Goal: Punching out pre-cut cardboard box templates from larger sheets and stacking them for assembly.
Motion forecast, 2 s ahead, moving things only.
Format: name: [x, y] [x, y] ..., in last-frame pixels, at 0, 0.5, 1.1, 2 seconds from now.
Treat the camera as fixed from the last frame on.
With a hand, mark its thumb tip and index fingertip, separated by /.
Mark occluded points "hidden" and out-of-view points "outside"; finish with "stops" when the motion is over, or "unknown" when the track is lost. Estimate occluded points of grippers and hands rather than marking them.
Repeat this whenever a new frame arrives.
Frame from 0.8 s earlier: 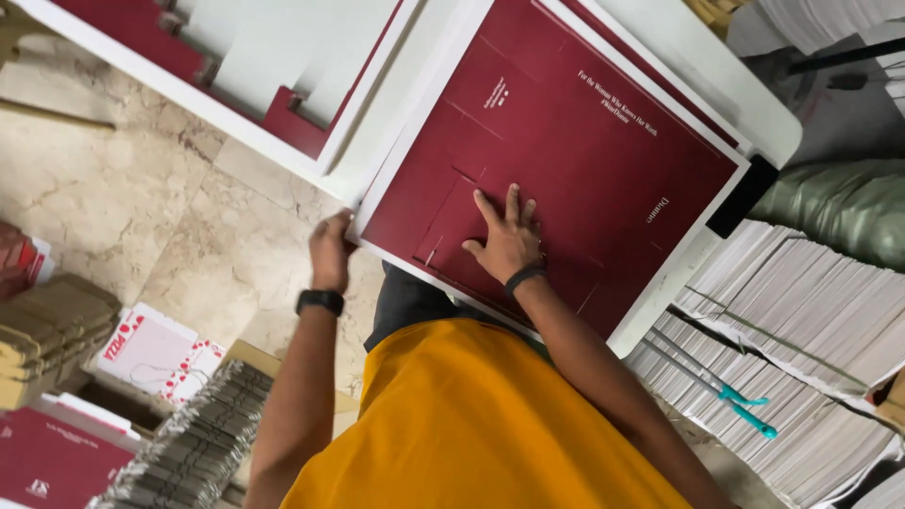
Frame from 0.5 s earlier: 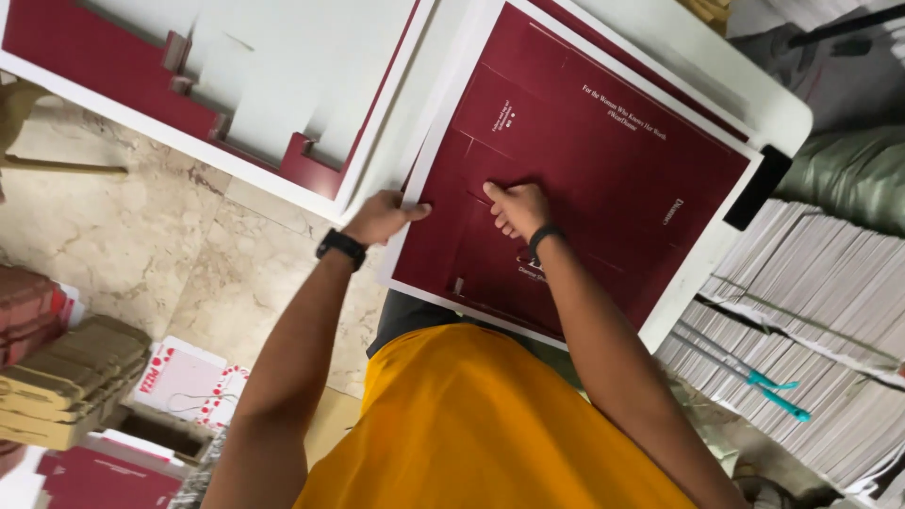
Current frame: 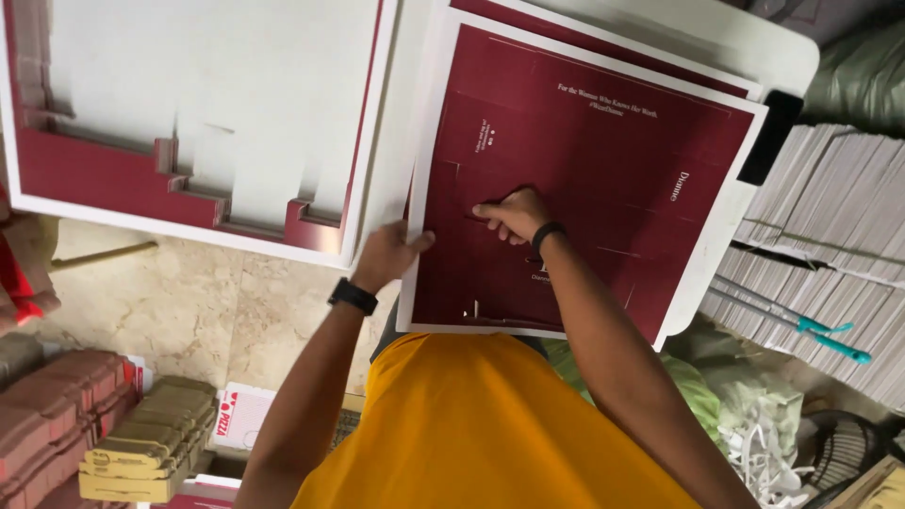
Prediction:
bunch of maroon pre-cut cardboard sheets: [577, 184] [585, 177] [579, 188] [549, 198]
left hand: [434, 233]/[416, 242] [461, 193]/[444, 211] [454, 191]/[435, 214] [417, 268]/[412, 268]
right hand: [474, 208]/[490, 225] [458, 190]/[472, 207] [468, 155]/[473, 190] [655, 348]/[639, 351]

